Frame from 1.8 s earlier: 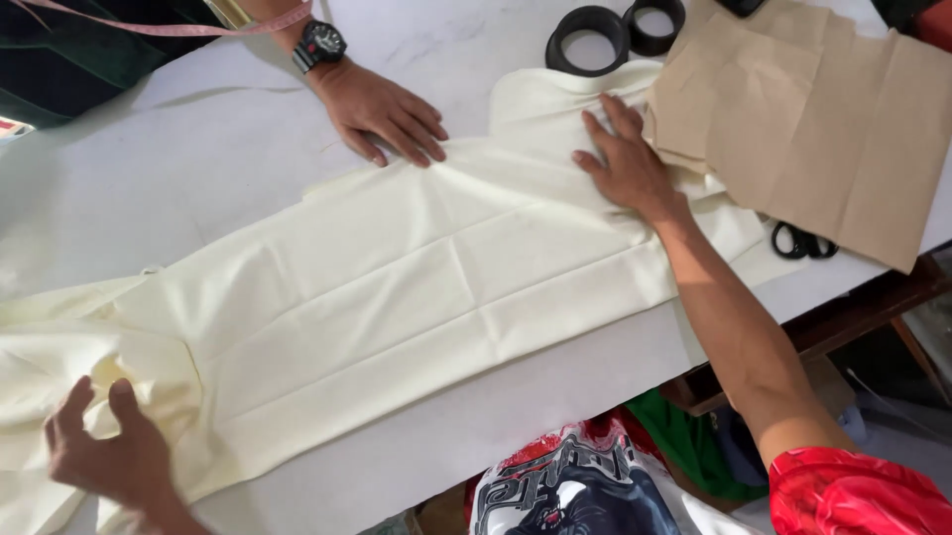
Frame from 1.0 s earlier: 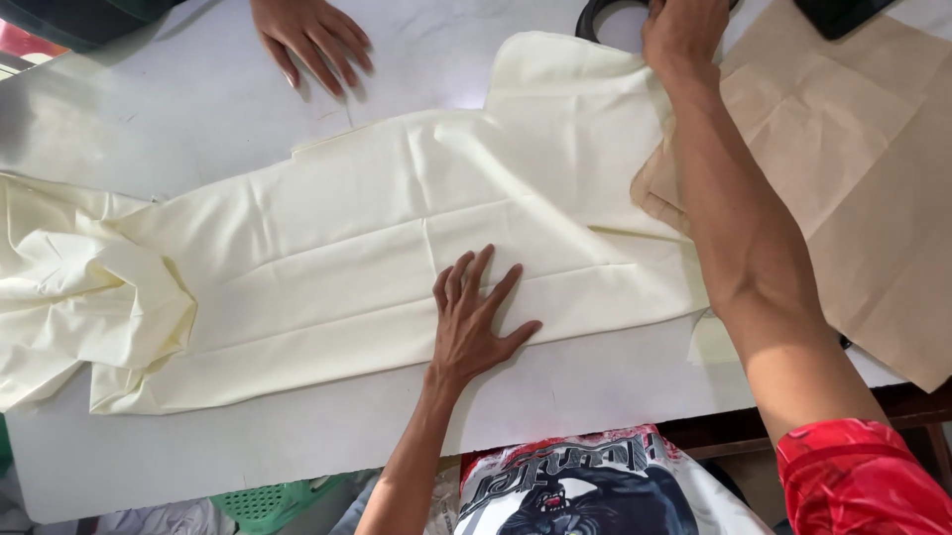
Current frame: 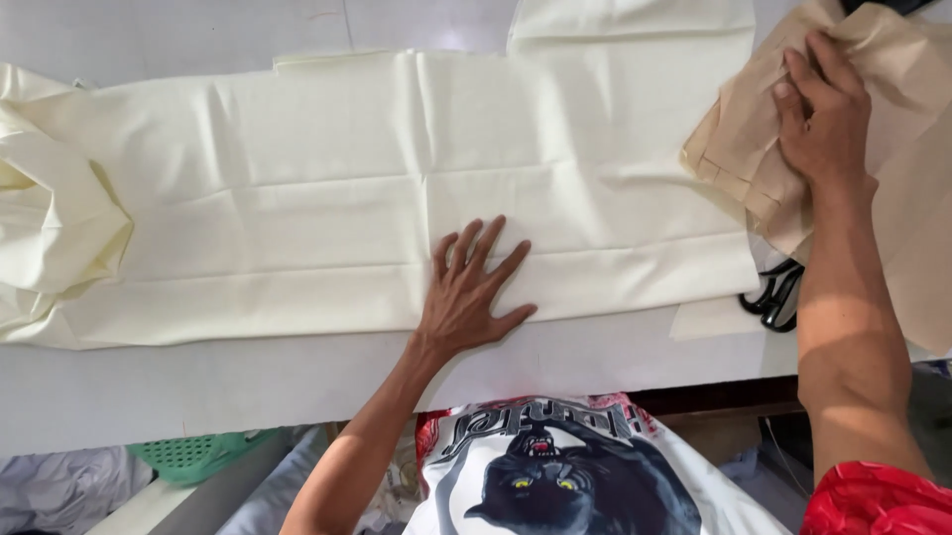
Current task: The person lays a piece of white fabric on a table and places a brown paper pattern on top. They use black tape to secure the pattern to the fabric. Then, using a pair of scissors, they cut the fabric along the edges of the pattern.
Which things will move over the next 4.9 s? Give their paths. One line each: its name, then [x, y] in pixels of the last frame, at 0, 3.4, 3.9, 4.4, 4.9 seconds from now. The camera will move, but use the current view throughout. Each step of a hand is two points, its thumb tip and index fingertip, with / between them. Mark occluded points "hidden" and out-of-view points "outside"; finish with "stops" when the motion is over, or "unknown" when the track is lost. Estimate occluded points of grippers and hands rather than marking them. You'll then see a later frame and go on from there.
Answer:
white fabric: [364, 201] [274, 231] [280, 227] [308, 223] [323, 212]
brown paper pattern: [885, 141] hidden [842, 134] stops
left hand: [535, 306]/[527, 245] outside outside [226, 289]/[205, 280] [281, 290]/[260, 274]
right hand: [782, 83]/[789, 53] [652, 247]/[679, 240] [615, 252]/[686, 206] [654, 247]/[711, 210] outside

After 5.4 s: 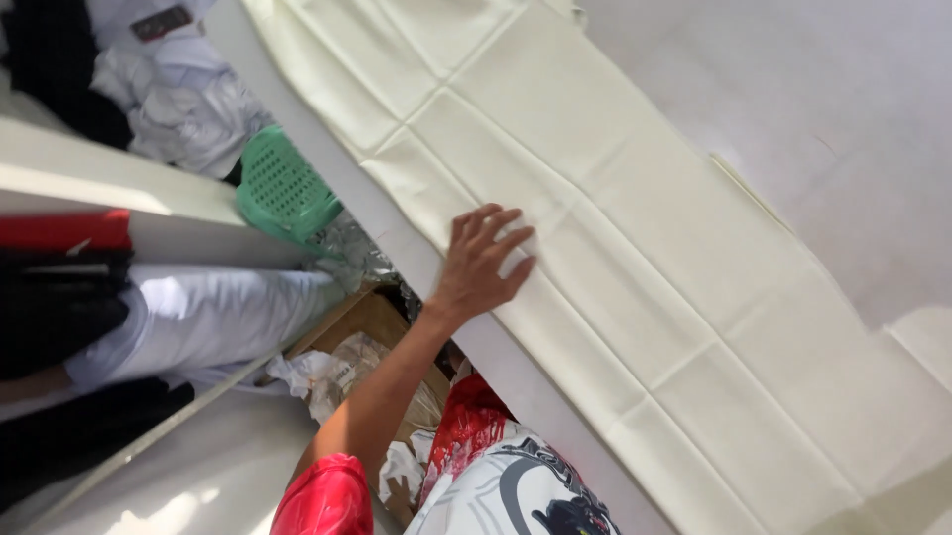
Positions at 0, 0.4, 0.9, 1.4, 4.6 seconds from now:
white fabric: [625, 253] [571, 196] [509, 92] [464, 94] [464, 94]
large black tape ring: [800, 249] [601, 131] [394, 7] [398, 25] [398, 25]
left hand: [535, 256]/[535, 230] [515, 251]/[513, 223] [496, 230]/[494, 204] [497, 232]/[495, 201] outside

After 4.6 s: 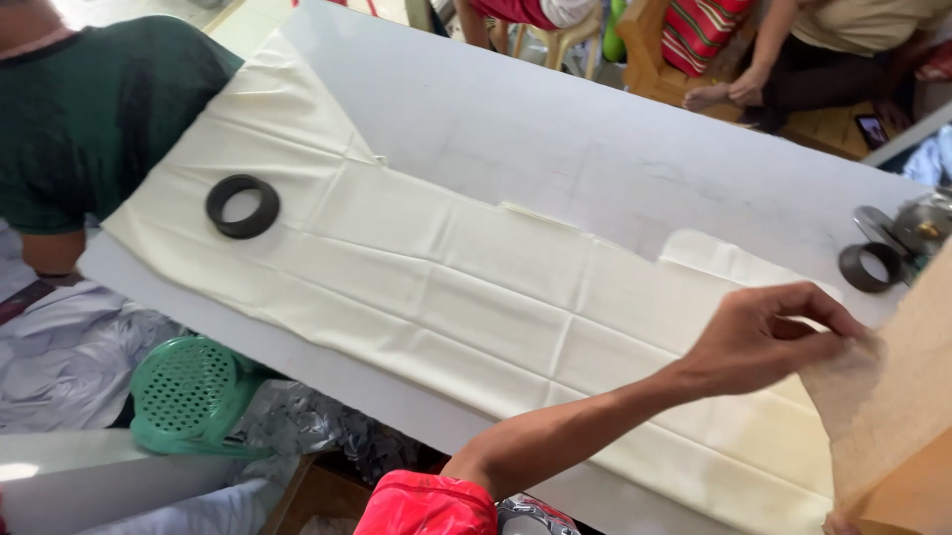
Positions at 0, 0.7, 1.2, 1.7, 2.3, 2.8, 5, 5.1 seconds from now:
brown paper pattern: [900, 416] [572, 312] [573, 323] [565, 326] [569, 346] [546, 346] [508, 325] [507, 323]
left hand: [840, 341]/[847, 324] [347, 279]/[352, 267] [311, 296]/[312, 284] [304, 298]/[298, 280] [296, 311]/[294, 294] [302, 308]/[295, 294] [282, 316]/[277, 328] [285, 319]/[278, 326]

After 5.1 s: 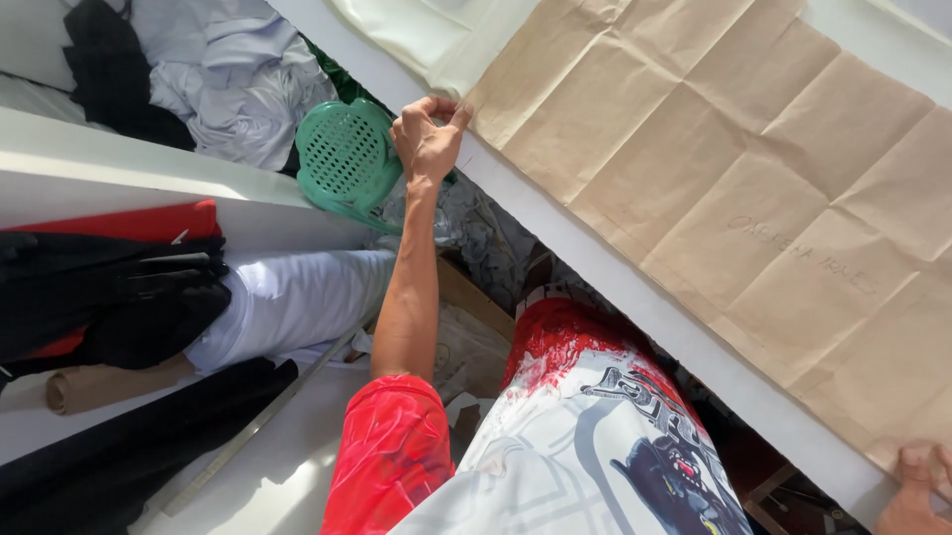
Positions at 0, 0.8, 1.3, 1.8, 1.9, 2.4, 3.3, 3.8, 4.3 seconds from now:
brown paper pattern: [751, 186] [752, 197] [757, 195] [753, 196] [751, 193] [754, 197] [788, 219] stops
left hand: [470, 107]/[458, 113] [470, 113]/[455, 97] [425, 58]/[413, 72] [418, 58]/[396, 49] [426, 60]/[408, 63] [478, 102]/[461, 110] [458, 94]/[442, 98] [454, 93]/[434, 94] [453, 95]/[443, 95]

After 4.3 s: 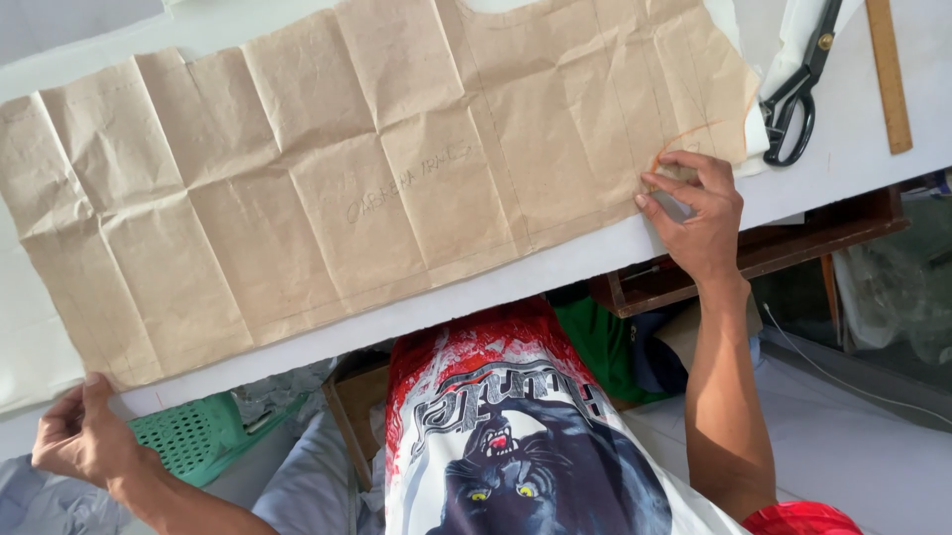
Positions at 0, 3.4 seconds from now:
brown paper pattern: [379, 171] [334, 208]
left hand: [95, 378]/[88, 390] [49, 414]/[76, 413]
right hand: [638, 192]/[643, 176] [662, 165]/[667, 155]

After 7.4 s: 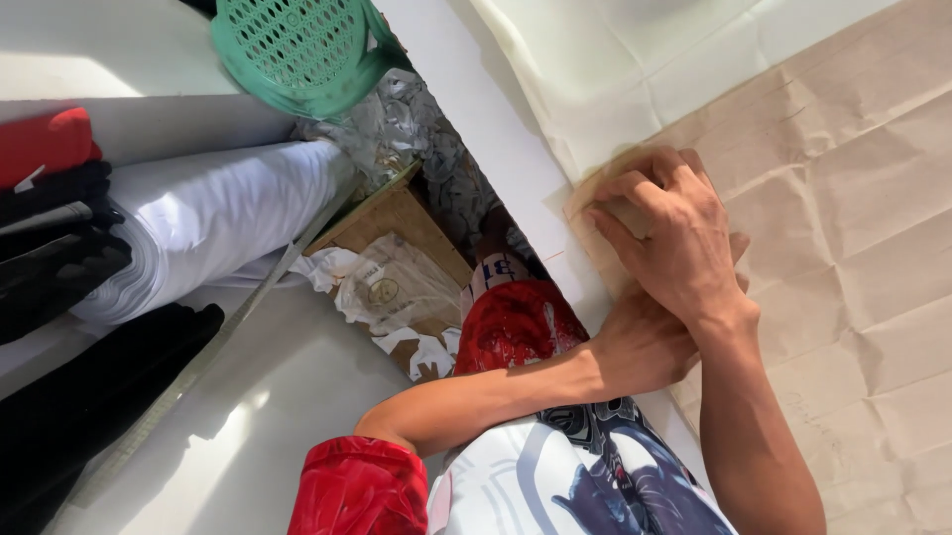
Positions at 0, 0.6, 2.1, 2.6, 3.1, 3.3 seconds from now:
brown paper pattern: [848, 327] [848, 329] [904, 411] [920, 459] [916, 431] [904, 449]
large black tape ring: hidden hidden hidden [835, 295] [831, 300] [845, 320]
left hand: [689, 317]/[742, 282] [665, 325]/[653, 293] [686, 338]/[694, 299] [683, 349]/[704, 303] [683, 371]/[706, 303] [687, 357]/[701, 303]

